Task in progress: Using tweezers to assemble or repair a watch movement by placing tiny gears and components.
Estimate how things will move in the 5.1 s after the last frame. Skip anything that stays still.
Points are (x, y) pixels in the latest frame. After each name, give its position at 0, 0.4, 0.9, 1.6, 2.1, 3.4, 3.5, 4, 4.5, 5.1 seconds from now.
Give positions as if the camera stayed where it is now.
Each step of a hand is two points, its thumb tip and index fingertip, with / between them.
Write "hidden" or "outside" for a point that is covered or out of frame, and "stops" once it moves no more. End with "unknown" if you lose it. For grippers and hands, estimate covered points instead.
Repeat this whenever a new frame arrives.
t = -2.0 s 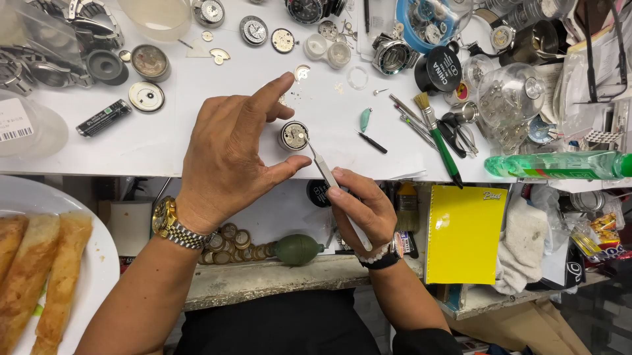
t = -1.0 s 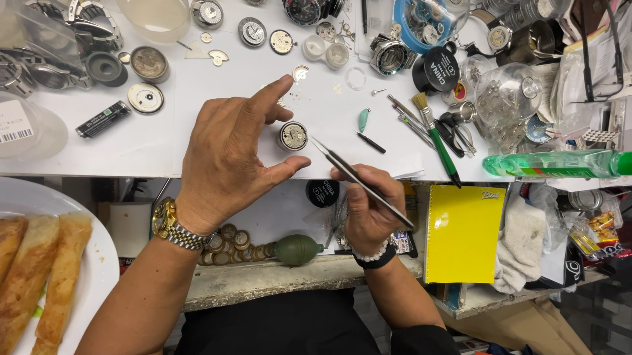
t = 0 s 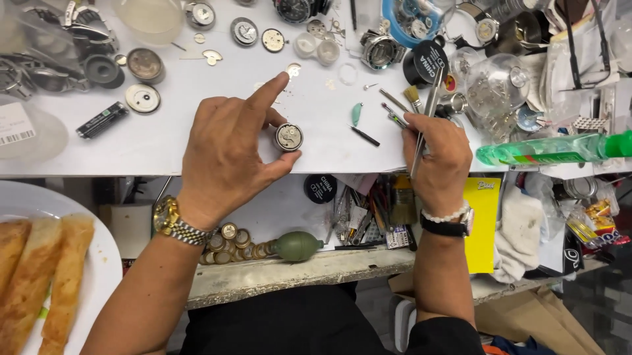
metal tweezers: (426, 123) (434, 125) (335, 118) (383, 139) (371, 138) stops
small screwdriver with green band: (400, 121) (397, 118) (284, 114) (261, 117) (258, 114) (262, 117) stops
left hand: (295, 152)/(280, 79) (321, 174)/(274, 74) (297, 129)/(294, 115) (276, 120)/(276, 113) (274, 118)/(273, 112) (274, 120)/(276, 115) stops
right hand: (406, 127)/(408, 117) (403, 129)/(416, 116) (298, 130)/(310, 111) (364, 138)/(354, 127) (342, 138)/(334, 128) stops

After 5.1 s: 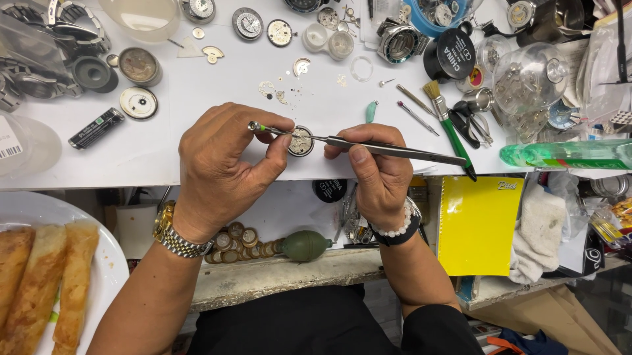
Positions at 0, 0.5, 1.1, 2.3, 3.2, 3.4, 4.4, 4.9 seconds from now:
metal tweezers: (388, 150) (385, 151) (386, 152) (385, 158) (382, 162) (383, 162) (427, 140) (425, 139)
small screwdriver with green band: (273, 130) (269, 129) (273, 130) (271, 127) (269, 127) (270, 128) (244, 116) (402, 209)
left hand: (287, 131)/(286, 126) (284, 130)/(283, 125) (287, 130)/(287, 126) (283, 128)/(284, 125) (282, 129)/(283, 125) (284, 129)/(284, 126) (261, 128)/(251, 124) (372, 221)/(366, 194)
right hand: (357, 148)/(349, 135) (354, 151)/(345, 136) (355, 151)/(347, 136) (353, 154)/(346, 139) (352, 156)/(346, 145) (352, 156)/(345, 145) (432, 149)/(437, 132) (396, 210)/(381, 191)

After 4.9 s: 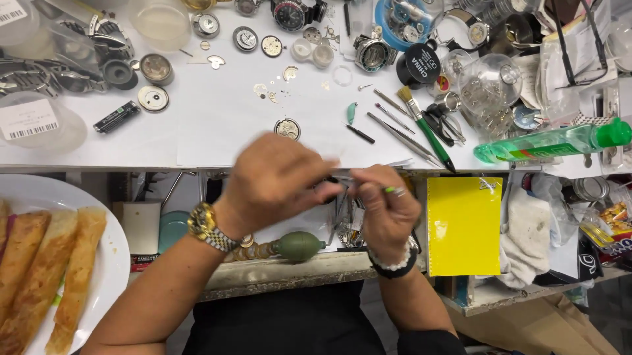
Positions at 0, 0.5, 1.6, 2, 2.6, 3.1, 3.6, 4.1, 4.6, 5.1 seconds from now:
metal tweezers: (403, 138) (403, 138) (402, 131) (404, 130) (390, 152) (341, 123) (339, 123) (337, 122) (338, 124) (341, 124)
small screwdriver with green band: (375, 185) (439, 155) (383, 133) stops
left hand: (343, 183)/(338, 162) (298, 145)/(275, 90) (288, 143)/(275, 115) (289, 142)/(276, 115) (296, 139)/(274, 114) (296, 139)/(275, 118) (296, 146)/(275, 123) stops
right hand: (369, 186)/(356, 170) (430, 144)/(427, 131) (404, 133)/(404, 120) (411, 135)/(406, 123) (374, 131)/(377, 122) (328, 120)/(333, 104) (326, 121)/(329, 106) (325, 122)/(328, 105) (327, 122)/(329, 106) (330, 124)/(340, 97)

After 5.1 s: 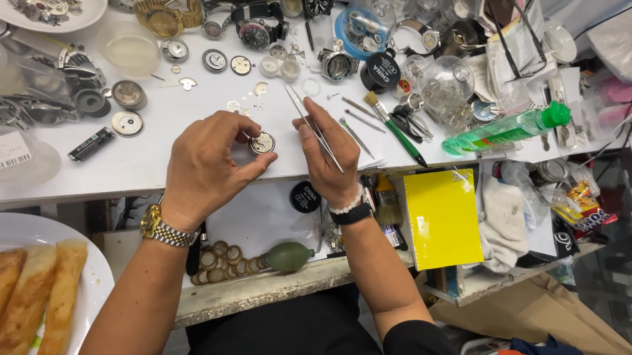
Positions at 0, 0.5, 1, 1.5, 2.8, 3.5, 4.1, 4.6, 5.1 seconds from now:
metal tweezers: (315, 129) (316, 125) (304, 139) (308, 144) (295, 137) (323, 168) (326, 164) (326, 157) (321, 156)
watch movement in round holder: (263, 143) (261, 137) (258, 135) (257, 137) (251, 137) (262, 137) stops
left hand: (273, 154)/(254, 135) (272, 146)/(247, 128) (271, 143)/(243, 126) (263, 146)/(243, 127) (259, 146)/(235, 130) (272, 147)/(249, 125) stops
right hand: (304, 129)/(310, 103) (306, 125)/(309, 103) (293, 139)/(294, 117) (296, 142)/(296, 127) (284, 136)/(284, 122) (312, 167)/(313, 153) (313, 165)/(317, 149) (314, 156)/(317, 142) (310, 156)/(311, 143)

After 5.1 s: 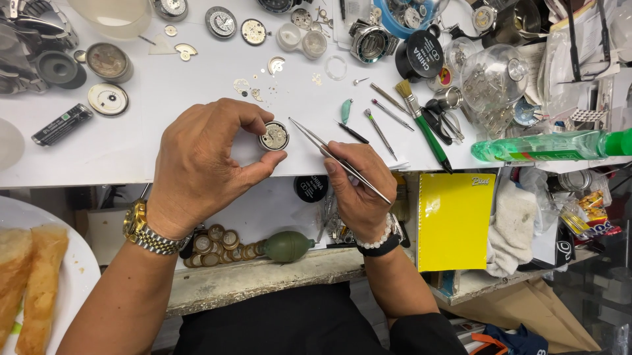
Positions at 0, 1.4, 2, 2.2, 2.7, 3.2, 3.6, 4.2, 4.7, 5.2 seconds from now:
metal tweezers: (341, 162) (433, 133) (415, 139) stops
short black oiler pen: (354, 133) (354, 133) (354, 133) (353, 128) (307, 37) (303, 34) (327, 123) (308, 147) (306, 148) (348, 140)
right hand: (329, 162)/(331, 147) (424, 127)/(432, 111) (374, 138)/(386, 124) (355, 132)/(362, 125) (316, 35)/(310, 33) (312, 32)/(304, 31) (335, 130)/(336, 119) (316, 154)/(318, 147) (314, 153)/(314, 147) (353, 147)/(359, 142)

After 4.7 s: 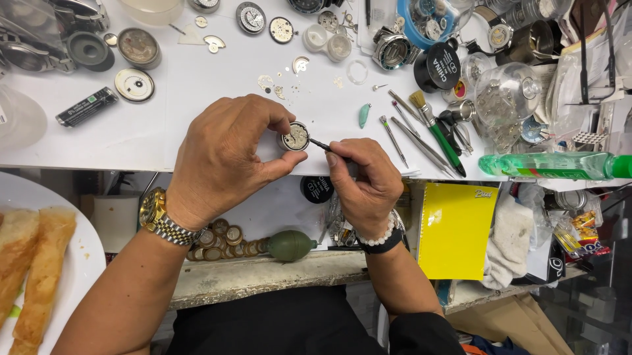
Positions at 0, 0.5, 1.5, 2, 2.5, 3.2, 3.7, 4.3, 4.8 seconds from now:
metal tweezers: (423, 147) (423, 147) (429, 150) (404, 199) (351, 175) (363, 180) (358, 183) stops
short black oiler pen: (325, 147) (366, 142) (385, 142) stops
left hand: (305, 150)/(283, 124) (307, 149)/(282, 122) (303, 145)/(288, 124) (294, 141)/(281, 123) (296, 140)/(280, 122) stops
right hand: (332, 153)/(334, 147) (370, 149)/(378, 145) (432, 153)/(437, 146) (385, 172)/(395, 162) (338, 166)/(343, 156) (352, 175)/(356, 162) (342, 176)/(346, 163) (335, 179)/(342, 168) (336, 178)/(340, 169)

